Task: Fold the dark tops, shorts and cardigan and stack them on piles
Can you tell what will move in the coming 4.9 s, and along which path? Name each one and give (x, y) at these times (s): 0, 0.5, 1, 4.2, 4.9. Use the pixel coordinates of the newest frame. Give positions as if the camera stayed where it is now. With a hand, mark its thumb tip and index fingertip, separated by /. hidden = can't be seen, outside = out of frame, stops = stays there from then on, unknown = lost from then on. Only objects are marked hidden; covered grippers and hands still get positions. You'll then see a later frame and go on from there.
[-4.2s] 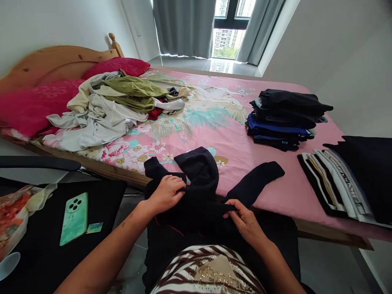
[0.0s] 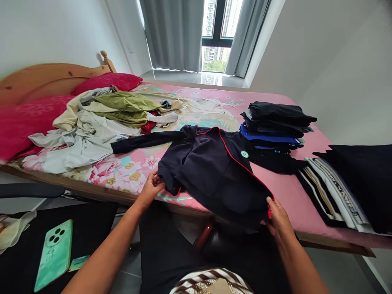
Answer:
navy cardigan with red trim: (211, 171) (215, 176) (217, 180) (234, 184) (216, 170)
left hand: (165, 180)/(161, 171) (133, 193)/(139, 188) (160, 200)/(164, 197) (225, 141)/(224, 138) (197, 191)/(200, 191)
right hand: (264, 197)/(262, 197) (295, 204)/(299, 203) (303, 228)/(306, 222) unknown

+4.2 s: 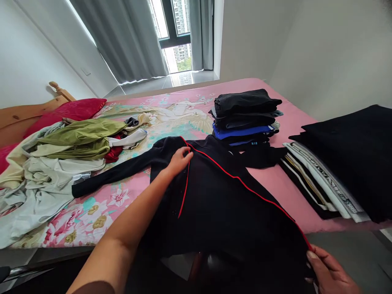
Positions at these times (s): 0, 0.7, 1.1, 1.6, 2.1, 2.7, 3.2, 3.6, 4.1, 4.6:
navy cardigan with red trim: (211, 204) (183, 197) (179, 200) (178, 200) (178, 202) (178, 204) (180, 202) (180, 202) (181, 202) (183, 202)
left hand: (191, 155)/(191, 151) (165, 230)/(171, 228) (176, 248)/(183, 234) (185, 254)/(185, 248) (182, 260)/(183, 265) (181, 263)/(184, 265) (184, 260)/(182, 257) (184, 260)/(180, 258) (143, 252)/(144, 240) (131, 236)/(137, 217)

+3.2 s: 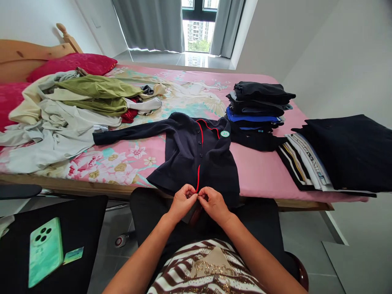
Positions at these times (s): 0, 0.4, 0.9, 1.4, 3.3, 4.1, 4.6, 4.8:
navy cardigan with red trim: (197, 157) (198, 156) (197, 157) (198, 160) (199, 104) (199, 177) (196, 168) (196, 166)
left hand: (197, 196)/(195, 194) (197, 196)/(194, 194) (163, 187)/(165, 179) (151, 177)/(156, 165) (139, 122)/(147, 116) (152, 236)/(158, 227) (194, 154)/(188, 150) (187, 153)/(185, 150)
right hand: (201, 197)/(200, 197) (198, 194)/(201, 196) (231, 203)/(233, 199) (235, 201)/(238, 191) (257, 123)/(246, 118) (252, 227)/(245, 221) (205, 143)/(206, 142) (203, 144)/(208, 143)

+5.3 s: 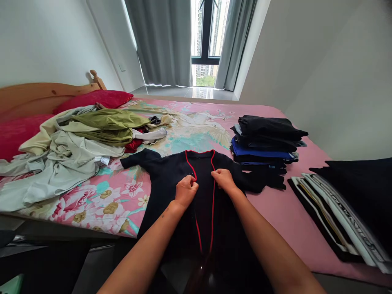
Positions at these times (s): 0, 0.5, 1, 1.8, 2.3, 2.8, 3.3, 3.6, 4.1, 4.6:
navy cardigan with red trim: (202, 208) (201, 204) (201, 202) (195, 204) (196, 195) stops
left hand: (194, 184)/(196, 183) (208, 204)/(213, 199) (202, 222)/(198, 218) (189, 184)/(191, 182) (190, 183)/(193, 178) (189, 182)/(192, 178) (192, 181)/(193, 178) (192, 181)/(193, 179) (193, 181)/(189, 181) (193, 181)/(190, 181)
right hand: (213, 173)/(214, 179) (208, 178)/(210, 182) (210, 176)/(211, 181) (190, 180)/(189, 183) (196, 181)/(191, 181) (204, 181)/(206, 181) (195, 183)/(199, 182) (198, 180)/(198, 182) stops

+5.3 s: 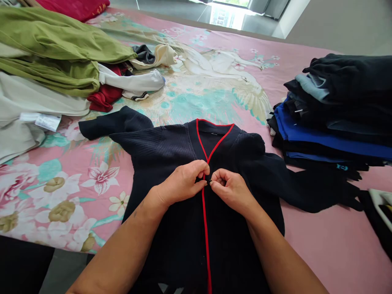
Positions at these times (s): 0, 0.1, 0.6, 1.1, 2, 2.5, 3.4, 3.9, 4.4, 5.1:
navy cardigan with red trim: (205, 206) (204, 206) (204, 208) (205, 207) (206, 229) (209, 242) (207, 237) (205, 234) (207, 241) (211, 246)
left hand: (202, 181)/(207, 176) (203, 181)/(209, 178) (206, 177)/(207, 173) (201, 173)/(205, 168) (196, 226)/(203, 210) (207, 228)/(204, 225) (210, 239)/(203, 231) (207, 232)/(202, 224) (214, 232)/(204, 221) (199, 288)/(209, 276)
right hand: (213, 183)/(214, 185) (213, 180)/(214, 185) (214, 179)/(210, 180) (212, 173)/(211, 172) (207, 234)/(212, 222) (220, 229)/(220, 225) (213, 231)/(210, 221) (214, 226)/(212, 224) (220, 242)/(215, 225) (219, 282)/(219, 280)

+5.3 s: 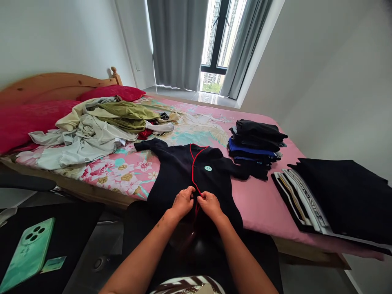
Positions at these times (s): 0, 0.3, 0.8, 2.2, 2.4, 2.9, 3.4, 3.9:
left hand: (191, 199)/(196, 193) (192, 197)/(190, 196) (194, 198)/(191, 195) (188, 222)/(186, 220) (192, 224)/(189, 220) (199, 239)/(195, 239) (193, 232)/(195, 230) (191, 217)/(190, 216)
right hand: (200, 197)/(199, 200) (196, 196)/(194, 196) (195, 199)/(196, 199) (205, 210)/(203, 209) (222, 210)/(222, 206) (234, 210)/(236, 209) (204, 224)/(201, 222) (200, 226)/(197, 224)

